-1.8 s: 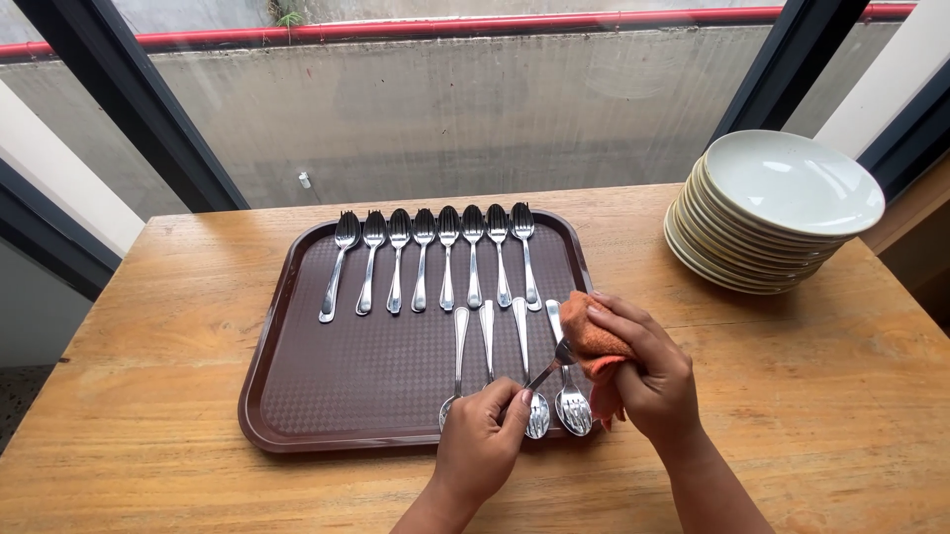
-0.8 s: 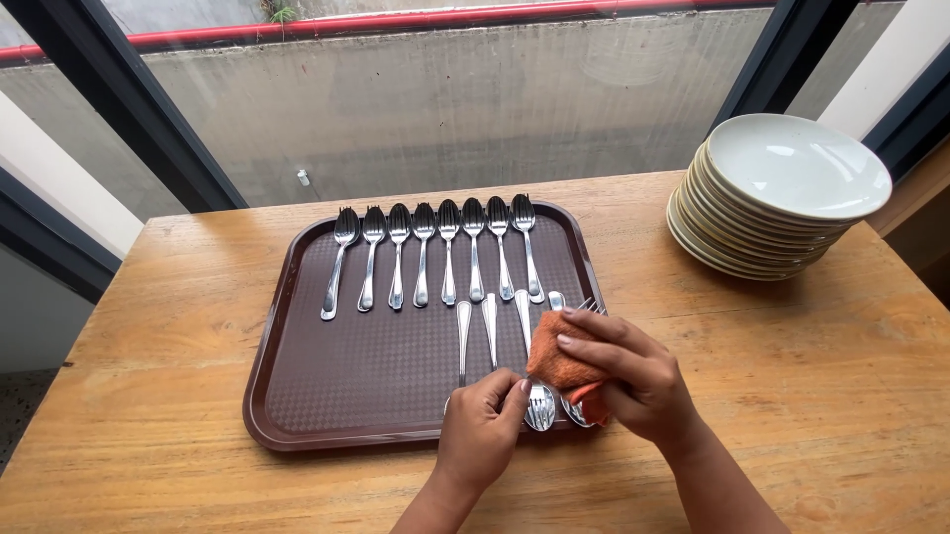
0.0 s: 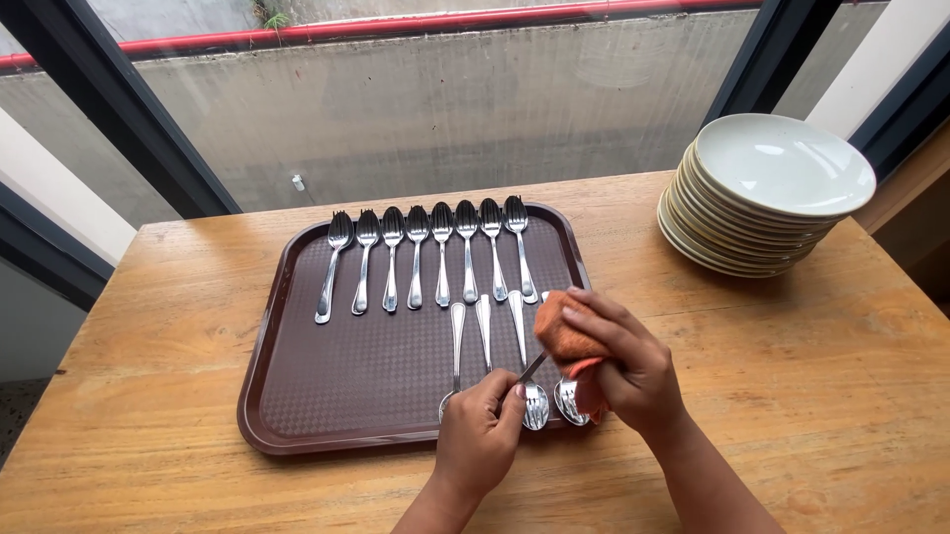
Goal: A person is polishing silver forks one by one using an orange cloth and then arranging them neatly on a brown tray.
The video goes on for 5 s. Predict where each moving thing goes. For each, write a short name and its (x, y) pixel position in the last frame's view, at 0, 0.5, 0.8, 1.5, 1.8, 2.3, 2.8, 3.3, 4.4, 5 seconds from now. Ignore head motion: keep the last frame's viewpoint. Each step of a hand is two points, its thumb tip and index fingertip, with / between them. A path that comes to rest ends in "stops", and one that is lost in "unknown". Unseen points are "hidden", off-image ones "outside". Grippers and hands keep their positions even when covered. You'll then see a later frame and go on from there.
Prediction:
silver fork: (531, 369) (534, 369) (542, 368) (533, 372) (534, 377) (542, 373) (533, 371) (530, 371) (523, 350) (516, 348)
orange cloth: (572, 341) (569, 340) (580, 334) (574, 343) (573, 360) (588, 336) (558, 355) (551, 368) (628, 323) (606, 330)
left hand: (519, 391)/(519, 407) (526, 387)/(526, 398) (533, 393)/(536, 407) (516, 399)/(523, 403) (516, 400)/(524, 403) (529, 396)/(525, 410) (531, 388)/(524, 414) (531, 384)/(529, 416) (516, 377)/(533, 381) (508, 373)/(515, 376)
right hand: (598, 342)/(568, 313) (602, 346)/(564, 316) (607, 345)/(571, 312) (604, 344)/(572, 320) (586, 363)/(568, 340) (615, 342)/(581, 304) (595, 356)/(552, 336) (569, 368)/(542, 352) (642, 315)/(628, 281) (630, 336)/(611, 295)

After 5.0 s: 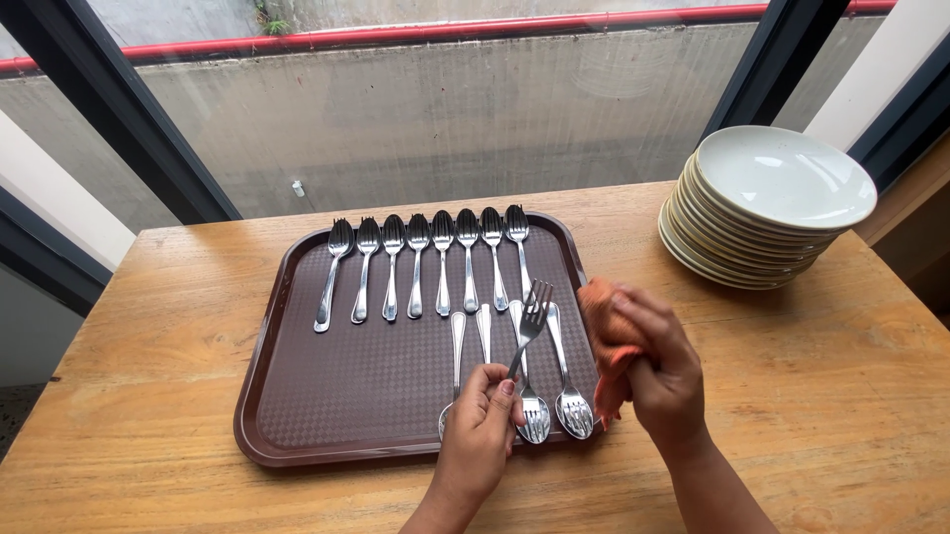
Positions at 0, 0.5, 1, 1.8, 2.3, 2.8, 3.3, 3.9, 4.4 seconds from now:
silver fork: (518, 357) (539, 370) (544, 374) (541, 372) (547, 381) (546, 379) (542, 370) (554, 376) (543, 380)
orange cloth: (610, 341) (549, 380) (561, 385) (555, 388) (563, 358) (563, 357) (558, 380) (581, 344) (566, 358)
left hand: (510, 383)/(517, 386) (530, 405)/(529, 416) (532, 411)/(537, 408) (523, 415)/(525, 418) (537, 413)/(537, 408) (534, 413)/(536, 412) (527, 411)/(533, 414) (539, 415)/(537, 416) (532, 411)/(531, 414)
right hand: (634, 347)/(616, 305) (587, 380)/(542, 367) (604, 382)/(552, 365) (595, 391)/(543, 370) (596, 356)/(557, 337) (590, 354)/(560, 336) (596, 383)/(547, 360) (616, 345)/(582, 323) (600, 363)/(557, 337)

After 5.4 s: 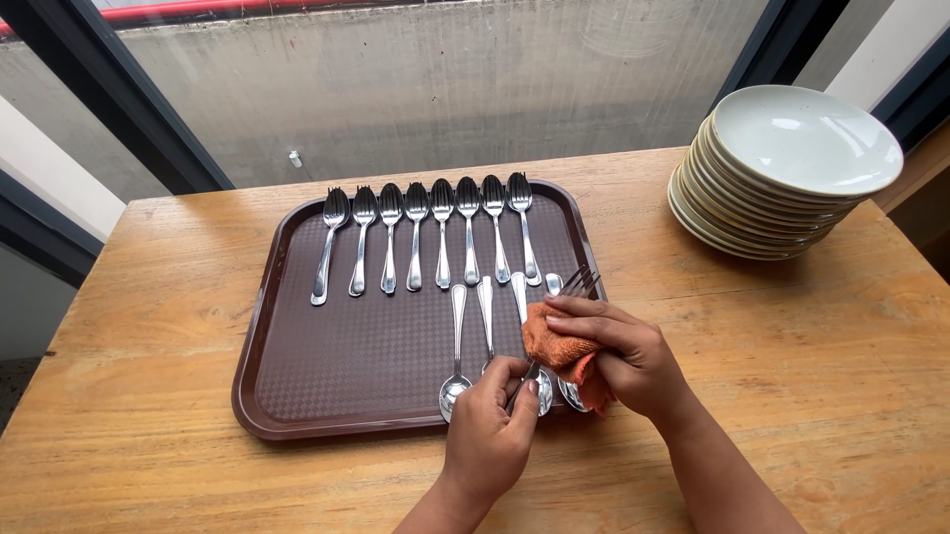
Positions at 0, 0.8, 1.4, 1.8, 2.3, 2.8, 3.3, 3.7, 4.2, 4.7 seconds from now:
orange cloth: (563, 347) (572, 327) (580, 316) (578, 325) (556, 358) (565, 339) (577, 320) (578, 314) (555, 344) (562, 332)
left hand: (531, 385)/(532, 393) (539, 389)/(534, 396) (548, 399)/(539, 401) (542, 399)/(541, 401) (538, 383)/(543, 388) (541, 387)/(539, 397) (540, 385)/(544, 394) (539, 383)/(539, 394) stops
right hand: (596, 348)/(553, 326) (580, 333)/(566, 312) (618, 322)/(580, 301) (612, 325)/(578, 307) (592, 355)/(548, 338) (592, 333)/(558, 316) (585, 322)/(571, 302) (618, 314)/(578, 296) (590, 346)/(544, 325) (584, 336)/(554, 311)

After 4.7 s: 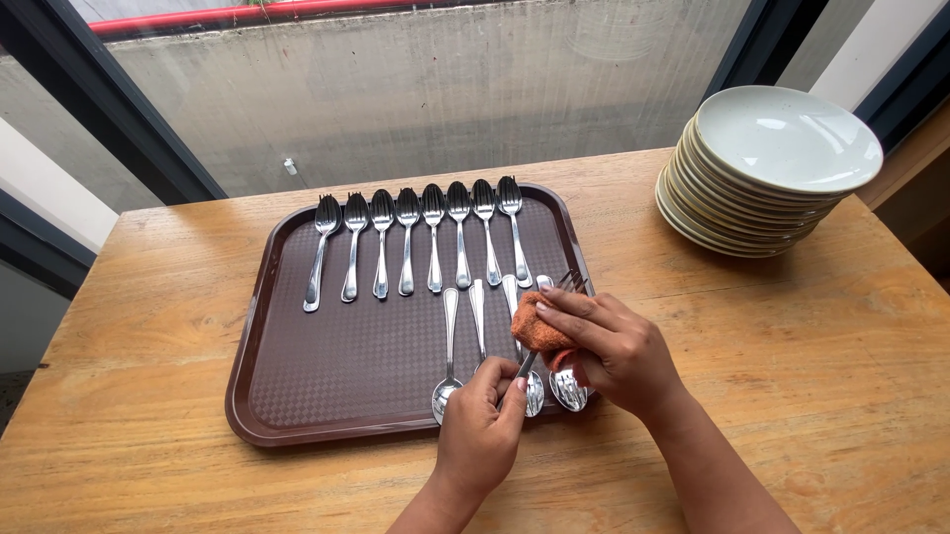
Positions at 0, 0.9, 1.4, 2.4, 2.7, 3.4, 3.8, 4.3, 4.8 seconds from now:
silver fork: (536, 352) (535, 351) (534, 345) (497, 354) (567, 375) (517, 326) (549, 351) (558, 355) (556, 359)
orange cloth: (548, 331) (587, 294) (618, 312) (642, 322) (642, 322) (634, 305) (562, 323) (586, 317) (574, 356)
left hand: (521, 381)/(521, 395) (521, 379)/(526, 391) (513, 375)/(530, 374) (504, 367)/(520, 383) (555, 399)/(564, 413) (507, 380)/(525, 370) (521, 396)/(550, 387) (523, 409)/(560, 397) (530, 411)/(558, 398)
right hand: (571, 335)/(540, 311) (615, 301)/(594, 272) (626, 289)/(614, 256) (562, 336)/(524, 341) (575, 321)/(563, 346) (658, 304)/(640, 263) (595, 319)/(557, 301) (621, 316)/(579, 297) (615, 352)/(563, 346)

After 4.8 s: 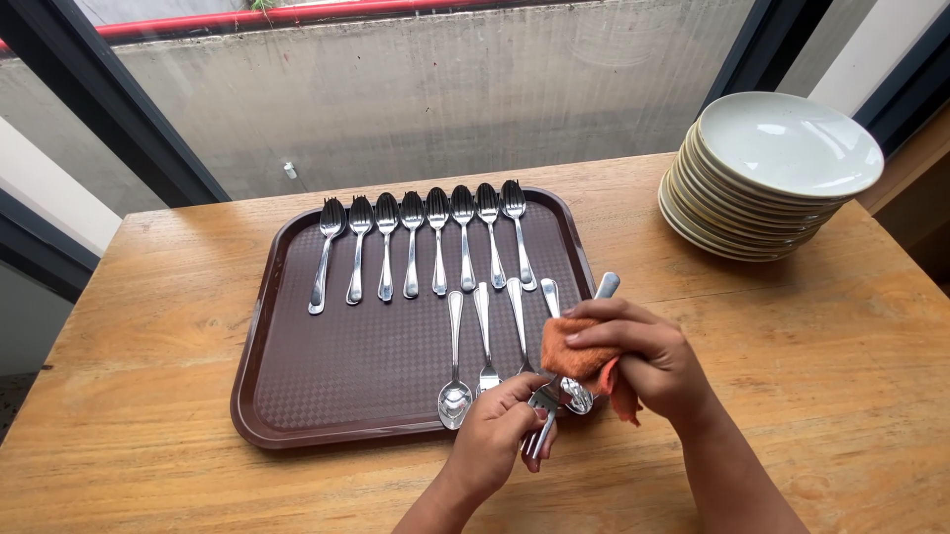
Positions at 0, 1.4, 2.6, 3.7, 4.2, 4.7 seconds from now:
orange cloth: (585, 357) (588, 347) (589, 335) (552, 369) (563, 359) (599, 329)
left hand: (539, 412)/(567, 400) (544, 418)/(563, 400) (540, 419)/(555, 398) (515, 410)/(538, 405) (521, 411)/(552, 392) (531, 420)/(557, 406)
right hand: (624, 355)/(574, 348) (627, 352)/(578, 337) (621, 334)/(582, 321) (586, 362)/(544, 359) (592, 354)/(555, 348) (633, 332)/(594, 314)

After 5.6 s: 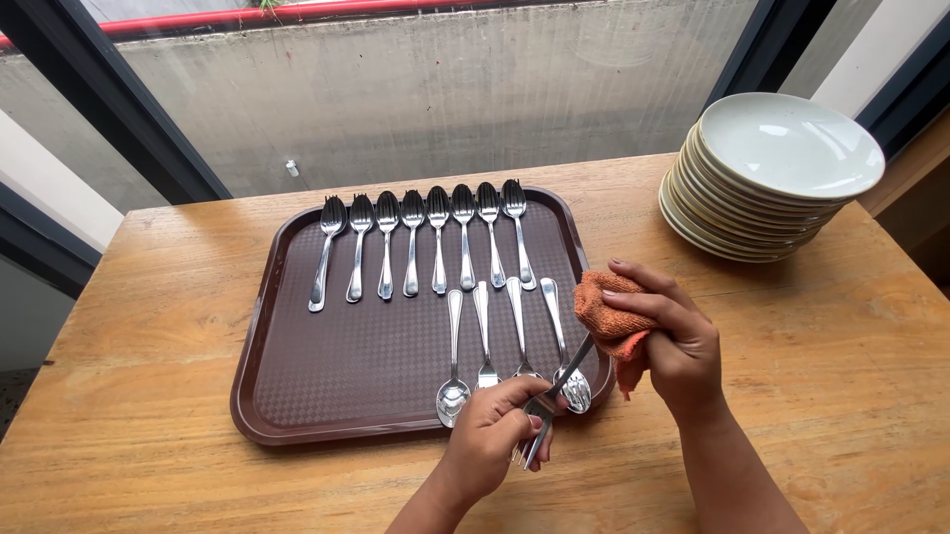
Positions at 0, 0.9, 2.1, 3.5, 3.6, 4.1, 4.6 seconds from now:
silver fork: (570, 368) (563, 367) (563, 363) (550, 360) (555, 364) stops
orange cloth: (613, 319) (582, 351) (587, 327) (549, 378) (561, 370) (582, 340) (593, 327)
left hand: (530, 423)/(560, 409) (531, 415)/(557, 410) (529, 414)/(555, 408) (522, 409)/(531, 430) (526, 412)/(540, 414) (529, 418)/(555, 407) (525, 419)/(560, 403)
right hand: (645, 327)/(611, 302) (618, 352)/(571, 342) (624, 333)/(581, 311) (581, 374)/(533, 367) (602, 364)/(550, 357) (615, 343)/(572, 327) (628, 329)/(585, 312)

